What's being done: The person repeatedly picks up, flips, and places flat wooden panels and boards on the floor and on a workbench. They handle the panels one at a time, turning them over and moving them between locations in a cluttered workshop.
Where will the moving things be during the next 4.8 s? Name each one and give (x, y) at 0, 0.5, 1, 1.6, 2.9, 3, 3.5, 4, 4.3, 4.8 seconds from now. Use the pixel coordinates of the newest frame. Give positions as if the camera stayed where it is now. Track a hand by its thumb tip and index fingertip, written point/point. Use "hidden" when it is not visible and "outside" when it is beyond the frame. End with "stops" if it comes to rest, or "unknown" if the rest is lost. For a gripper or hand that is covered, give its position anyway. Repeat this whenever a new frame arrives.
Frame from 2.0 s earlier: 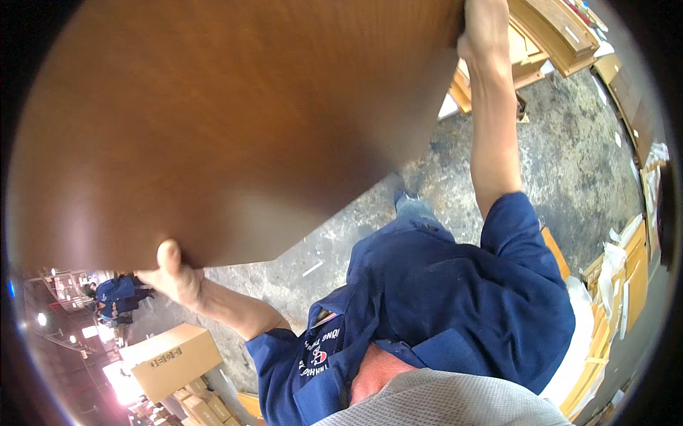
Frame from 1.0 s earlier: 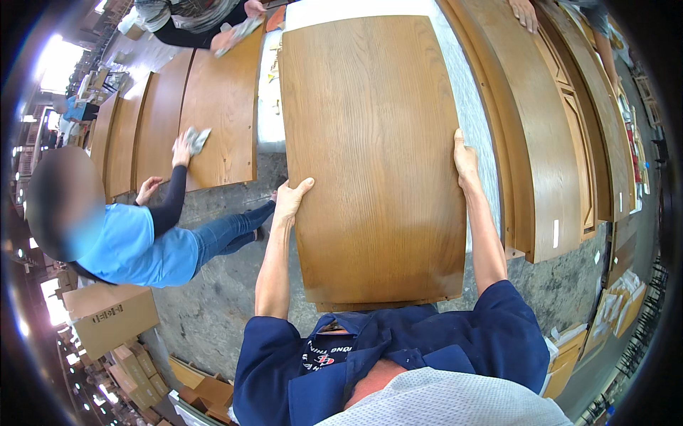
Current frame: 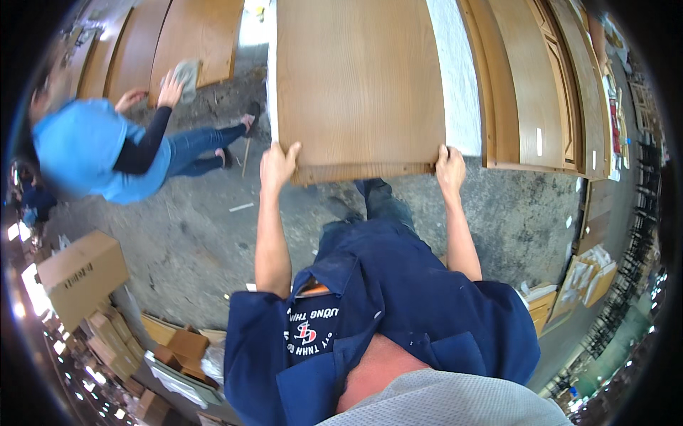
brown wood-grain panel: (361, 64) (348, 79) (350, 52) (356, 50) (531, 78) (532, 75) (533, 78) (534, 105) (529, 132) (525, 130)
left hand: (299, 147)/(281, 151) (273, 132)/(269, 138) (273, 135)/(266, 136) (300, 132)/(293, 128) (480, 173)/(485, 124) (478, 171)/(483, 126) (478, 169)/(486, 125) (472, 173)/(482, 134) (445, 179)/(455, 151) (444, 176)/(455, 152)
right hand: (441, 149)/(447, 154) (412, 160)/(420, 164) (414, 128)/(424, 123) (435, 95)/(445, 99) (588, 182)/(594, 140) (588, 184)/(597, 141) (599, 178)/(601, 141) (608, 164)/(602, 139) (609, 194)/(602, 167) (596, 181)/(597, 167)

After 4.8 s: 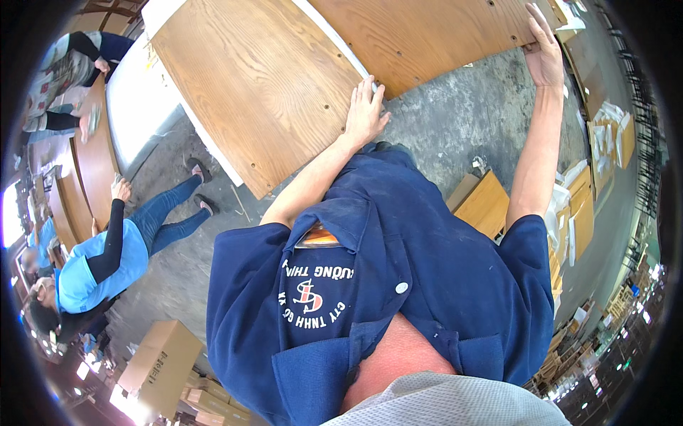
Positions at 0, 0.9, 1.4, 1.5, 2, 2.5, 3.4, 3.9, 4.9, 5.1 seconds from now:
brown wood-grain panel: (427, 21) outside outside outside (390, 4) stops
white board with red writing: hidden hidden hidden hidden hidden (364, 294) (364, 294) (364, 294) (353, 303) (348, 314)
left hand: (388, 115)/(382, 87) (321, 152)/(318, 126) (320, 151)/(325, 120) (322, 151)/(324, 120) (331, 164)/(332, 140) (366, 182)/(378, 167) (424, 257)/(425, 254) (403, 303)/(404, 299) (393, 315)/(396, 309) (384, 329)/(388, 323)
right hand: (535, 23)/(528, 8) (523, 26)/(520, 16) (516, 23)/(513, 17) (516, 26)/(512, 20) (490, 135)/(488, 128) (410, 252)/(406, 254) (331, 288)/(328, 281) (337, 302)/(334, 295) (353, 287)/(358, 277) (331, 300)/(331, 291)

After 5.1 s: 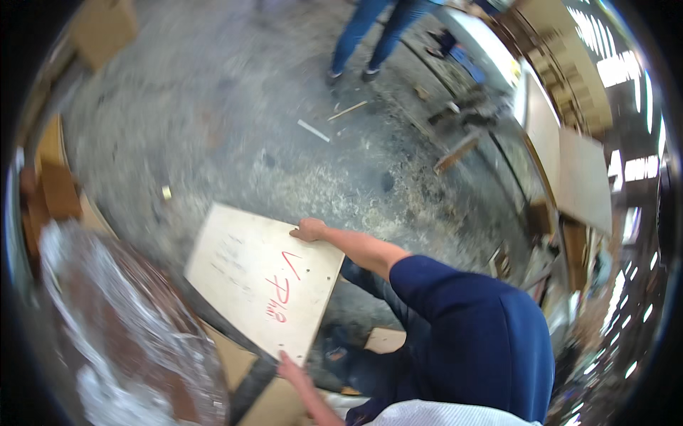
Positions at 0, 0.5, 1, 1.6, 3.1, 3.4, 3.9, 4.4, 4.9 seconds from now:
white board with red writing: (261, 277) (385, 285) (529, 140) (531, 148) (513, 167) (505, 174) (489, 166) (494, 168) (520, 145)
left hand: (280, 353)/(286, 354) (323, 383)/(326, 380) (472, 201)/(462, 204) (473, 147)/(457, 141) (485, 144)/(465, 138) (484, 148)/(460, 140) (465, 141)/(439, 130) (455, 166)/(449, 158) (459, 175)/(457, 139)
right hand: (296, 234)/(305, 230) (462, 268)/(464, 271) (589, 240)/(580, 233) (564, 238)/(556, 235) (549, 252)/(544, 252) (545, 251)/(540, 250) (536, 241)/(531, 239) (521, 260)/(536, 255) (523, 250)/(538, 246)

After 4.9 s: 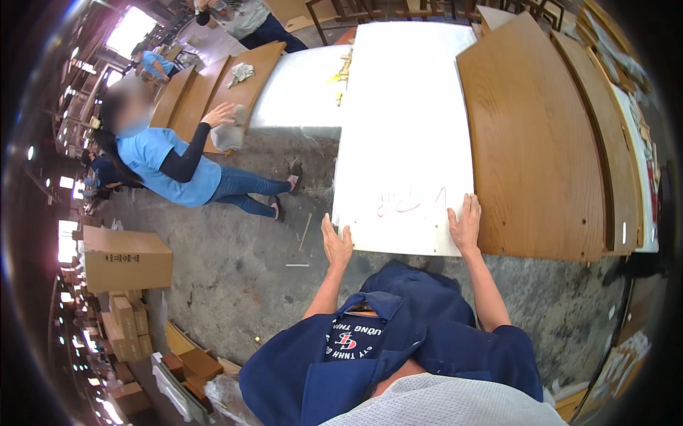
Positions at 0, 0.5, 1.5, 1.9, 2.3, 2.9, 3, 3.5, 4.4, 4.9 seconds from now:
brown wood-grain panel: (534, 133) (534, 133) (534, 133) (524, 211) (528, 238) (450, 255) (440, 255) (408, 227) (381, 253) (391, 254)
white board with red writing: (406, 138) (400, 165) (389, 185) (389, 185) (389, 185) (389, 185) (389, 185) hidden hidden hidden
left hand: (345, 227)/(330, 215) (373, 181)/(364, 165) (429, 227)/(431, 211) (464, 310)/(469, 279) (483, 313)/(485, 281) (442, 290)/(444, 269) (428, 287)/(430, 265) (350, 259)/(356, 237) (327, 245)/(326, 239) (312, 250)/(304, 240)
right hand: (451, 212)/(468, 196) (438, 173)/(453, 156) (493, 303)/(504, 296) (547, 302)/(552, 295) (521, 325)/(534, 318) (426, 340)/(447, 322) (418, 344)/(437, 321) (466, 285)/(457, 284) (444, 279)/(451, 282) (451, 285)/(460, 272)

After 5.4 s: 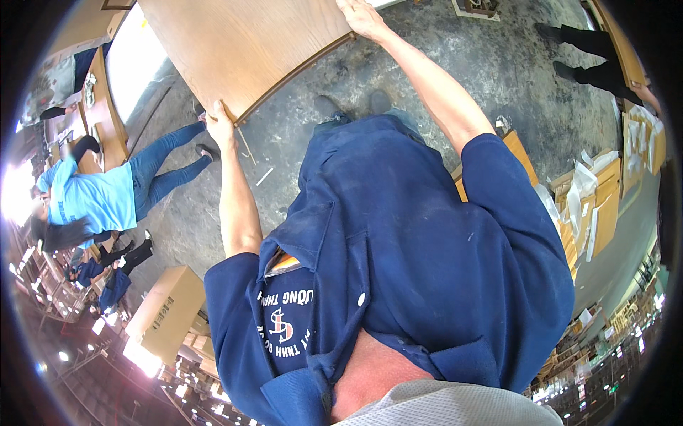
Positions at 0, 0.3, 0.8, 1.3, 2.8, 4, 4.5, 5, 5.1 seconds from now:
brown wood-grain panel: (240, 32) (239, 25) (220, 1) outside (220, 16) stops
left hand: (218, 103)/(216, 102) (216, 104)/(220, 106) (171, 29)/(167, 47) (161, 0)/(144, 8) (245, 45)/(249, 24) (308, 181)/(306, 180) (329, 121)/(328, 122) (380, 157)/(378, 149) (364, 159)/(361, 152)
right hand: outside (340, 4)/(341, 2) outside outside (285, 90)/(291, 85) (421, 135)/(423, 132) (442, 243)/(438, 238) (549, 274)/(543, 267) (561, 274)/(553, 264)

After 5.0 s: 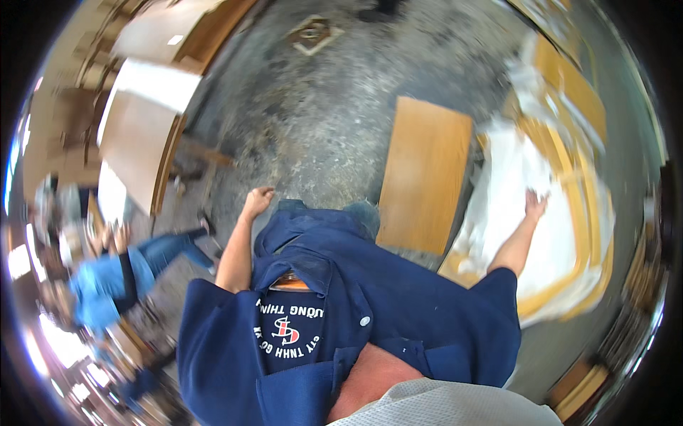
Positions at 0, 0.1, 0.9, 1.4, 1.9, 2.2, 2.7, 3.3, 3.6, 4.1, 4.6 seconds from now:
narrow pale wooden strip: hidden (568, 177) (245, 158) (197, 184) (186, 166) (188, 161) (191, 161) (188, 160) stops
left hand: (270, 193)/(271, 189) (258, 200)/(258, 198) (201, 207)/(208, 195) (177, 234)/(178, 230) (172, 215)/(171, 218) (171, 210)/(170, 210) (176, 210)/(180, 212) (171, 209)/(176, 210) stops
right hand: (547, 193)/(539, 194) (560, 182)/(548, 182) (323, 157)/(323, 160) (223, 122)/(224, 125) (207, 113)/(207, 112) (209, 110)/(211, 109) (203, 116)/(210, 112) (202, 115)/(207, 116) (201, 114)/(208, 115) (203, 113)/(208, 108) (202, 109)/(208, 108)

